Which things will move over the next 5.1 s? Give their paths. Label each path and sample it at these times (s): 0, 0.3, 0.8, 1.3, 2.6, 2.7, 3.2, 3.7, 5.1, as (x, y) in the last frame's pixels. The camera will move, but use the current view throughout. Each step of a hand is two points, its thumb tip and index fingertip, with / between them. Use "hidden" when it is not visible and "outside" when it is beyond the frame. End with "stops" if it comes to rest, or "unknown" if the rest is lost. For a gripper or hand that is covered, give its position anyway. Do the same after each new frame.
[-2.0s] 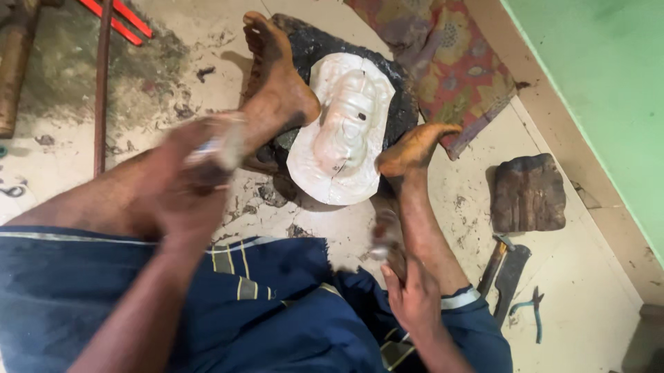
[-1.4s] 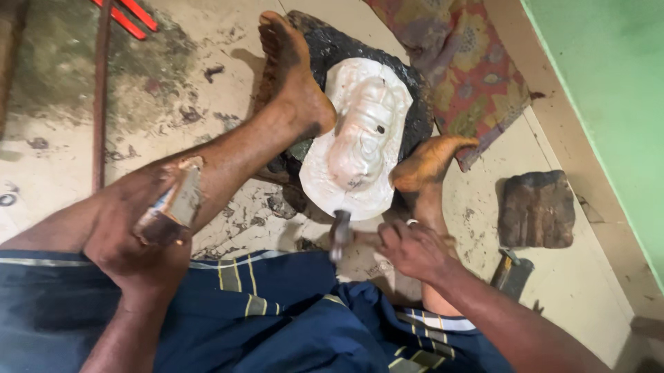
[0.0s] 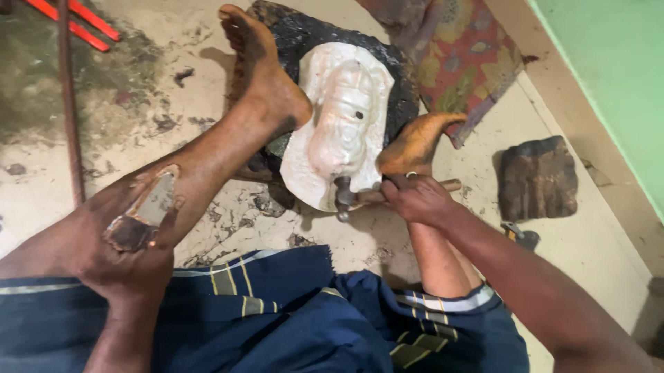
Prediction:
embossed silver face sheet: (339, 124) (339, 124) (339, 124) (339, 124) (339, 124) (339, 124) (339, 124) (339, 124) (408, 80)
ball-peen hammer with wooden handle: (379, 195) (374, 199) (380, 206) (476, 239) (505, 226) (498, 227) (465, 236) stops
wedge-shaped wooden block: (144, 212) (147, 214) (87, 241) hidden hidden hidden hidden hidden hidden
left hand: (174, 204)/(138, 191) (173, 204)/(135, 192) (302, 102)/(239, 31) (325, 95)/(241, 37) outside outside (239, 311)/(230, 276) (311, 154)/(289, 138) (369, 73)/(339, 51)
right hand: (388, 212)/(388, 200) (379, 210)/(390, 200) (390, 210)/(403, 199) (480, 246)/(490, 239) (532, 287)/(544, 267) (540, 282)/(544, 266) (375, 372)/(383, 333) (393, 187)/(396, 182) (471, 136)/(460, 129)

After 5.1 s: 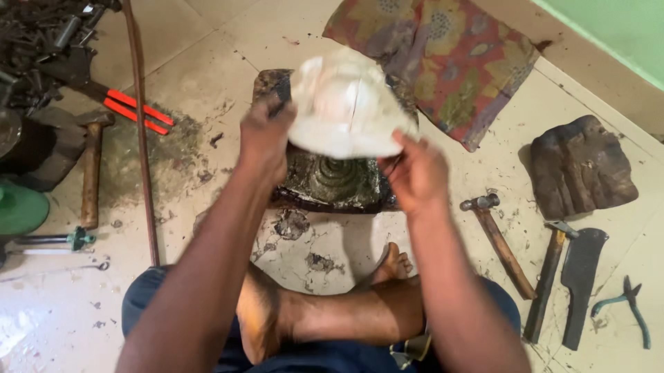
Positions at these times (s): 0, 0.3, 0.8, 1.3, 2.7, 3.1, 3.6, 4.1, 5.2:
embossed silver face sheet: (348, 104) (359, 58) (329, 150) (330, 153) (325, 149) (328, 147) (332, 146) (334, 152) (334, 152)
left hand: (295, 109)/(277, 99) (292, 68)/(267, 40) (293, 182)/(269, 156) (293, 181)/(271, 154) (312, 192)/(303, 153) (313, 193)/(304, 150) (316, 193)/(305, 152) (315, 202)/(307, 159) (303, 220)/(279, 197)
right hand: (400, 136)/(398, 132) (419, 87)/(414, 86) (356, 199)/(360, 195) (370, 196)/(380, 199) (344, 201)/(346, 166) (379, 156)/(388, 133) (322, 230)/(318, 202) (240, 315)/(215, 296) (254, 318)/(230, 297)

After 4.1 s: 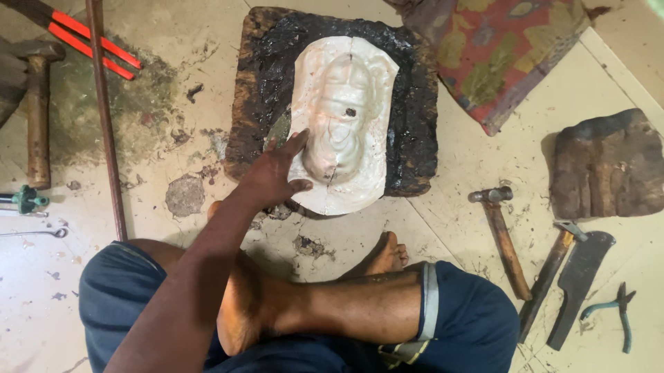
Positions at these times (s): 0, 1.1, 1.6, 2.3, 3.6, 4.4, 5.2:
embossed silver face sheet: (340, 122) (340, 122) (340, 122) (344, 127) (351, 123) (355, 101) (371, 121)
left hand: (311, 187)/(305, 129) (295, 208)/(266, 174) (282, 192)/(261, 162) (317, 61)/(290, 31) (334, 67)/(305, 36) (342, 203)/(331, 155) (339, 207)/(369, 169)
right hand: (214, 340)/(181, 321) (232, 336)/(201, 315) (345, 227)/(349, 189) (382, 183)/(409, 162) (393, 189)/(414, 165) (416, 219)/(443, 165) (419, 191)/(428, 172)

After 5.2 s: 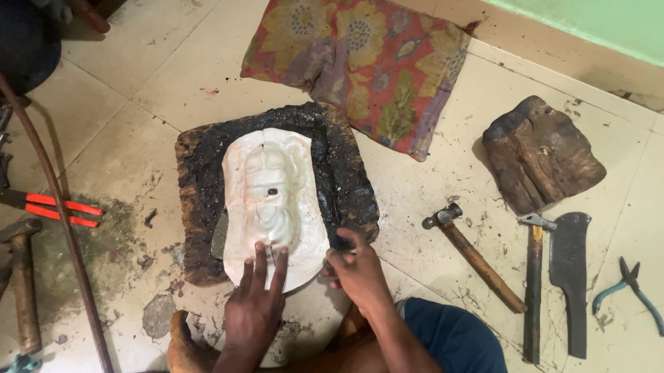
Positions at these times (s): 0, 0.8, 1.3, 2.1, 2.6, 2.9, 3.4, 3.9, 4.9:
embossed silver face sheet: (272, 205) (266, 205) (259, 208) (203, 217) outside (4, 361) (174, 317) (199, 308) (177, 322)
left hand: (267, 289)/(277, 247) (292, 233)/(270, 201) (302, 229)/(239, 200) (231, 240)/(154, 172) outside outside (84, 304)/(120, 289) (132, 283)/(168, 262) (110, 283)/(159, 263)
right hand: (329, 253)/(341, 231) (322, 254)/(331, 233) (325, 246)/(334, 227) (354, 230)/(361, 212) (215, 346)/(229, 273) (237, 319)/(244, 301) (259, 295)/(259, 293) (273, 284)/(271, 283) (252, 300)/(252, 294)

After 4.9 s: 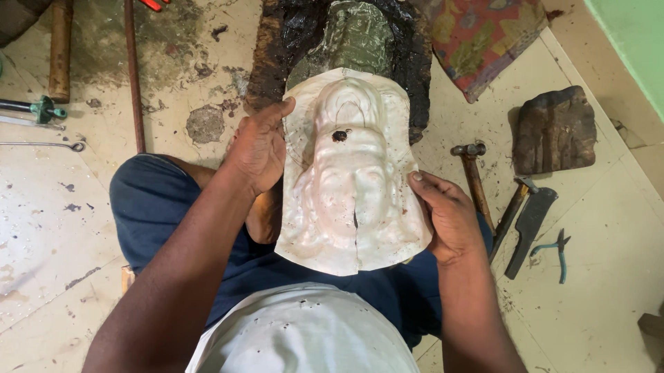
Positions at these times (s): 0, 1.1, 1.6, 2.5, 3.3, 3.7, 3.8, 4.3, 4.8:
embossed silver face sheet: (351, 168) (358, 173) (358, 158) (381, 157) (398, 165) (314, 143) (301, 142) (290, 129) (292, 132)
left hand: (290, 102)/(288, 108) (307, 121)/(313, 106) (312, 122)/(288, 76) (314, 113)/(298, 51) (306, 109)/(271, 77) (265, 143)/(328, 132) (255, 152)/(320, 140) (254, 163)/(309, 141) (265, 175)/(308, 148)
right hand: (415, 179)/(401, 175) (438, 190)/(420, 179) (437, 193)/(425, 178) (461, 221)/(444, 199) (454, 242)/(446, 209) (350, 315)/(332, 249) (448, 277)/(438, 227) (424, 285)/(434, 254) (431, 270)/(443, 246)

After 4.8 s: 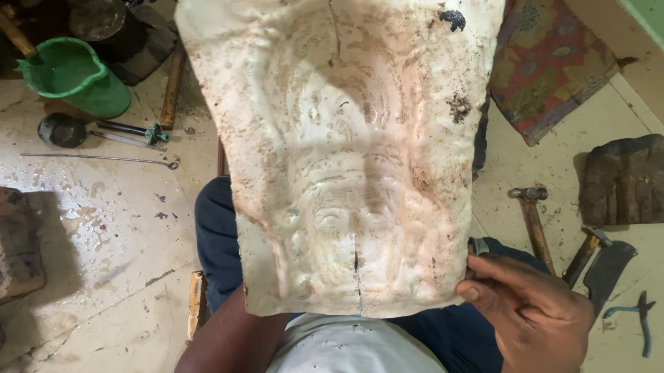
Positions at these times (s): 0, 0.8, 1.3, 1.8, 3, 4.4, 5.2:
embossed silver face sheet: (348, 150) (427, 136) (387, 150) (408, 154) (405, 174) (393, 176) (380, 178)
left hand: (326, 180)/(358, 166) (397, 155)/(352, 118) (300, 135)/(313, 117) (325, 133)/(328, 96) (309, 125)/(340, 120) (314, 152)/(338, 143) (319, 165)/(335, 135)
right hand: (471, 280)/(482, 258) (506, 227)/(486, 199) (501, 238)/(473, 206) (483, 257)/(457, 224) (467, 272)/(453, 236) (470, 244)/(453, 226) (457, 235)/(440, 223)

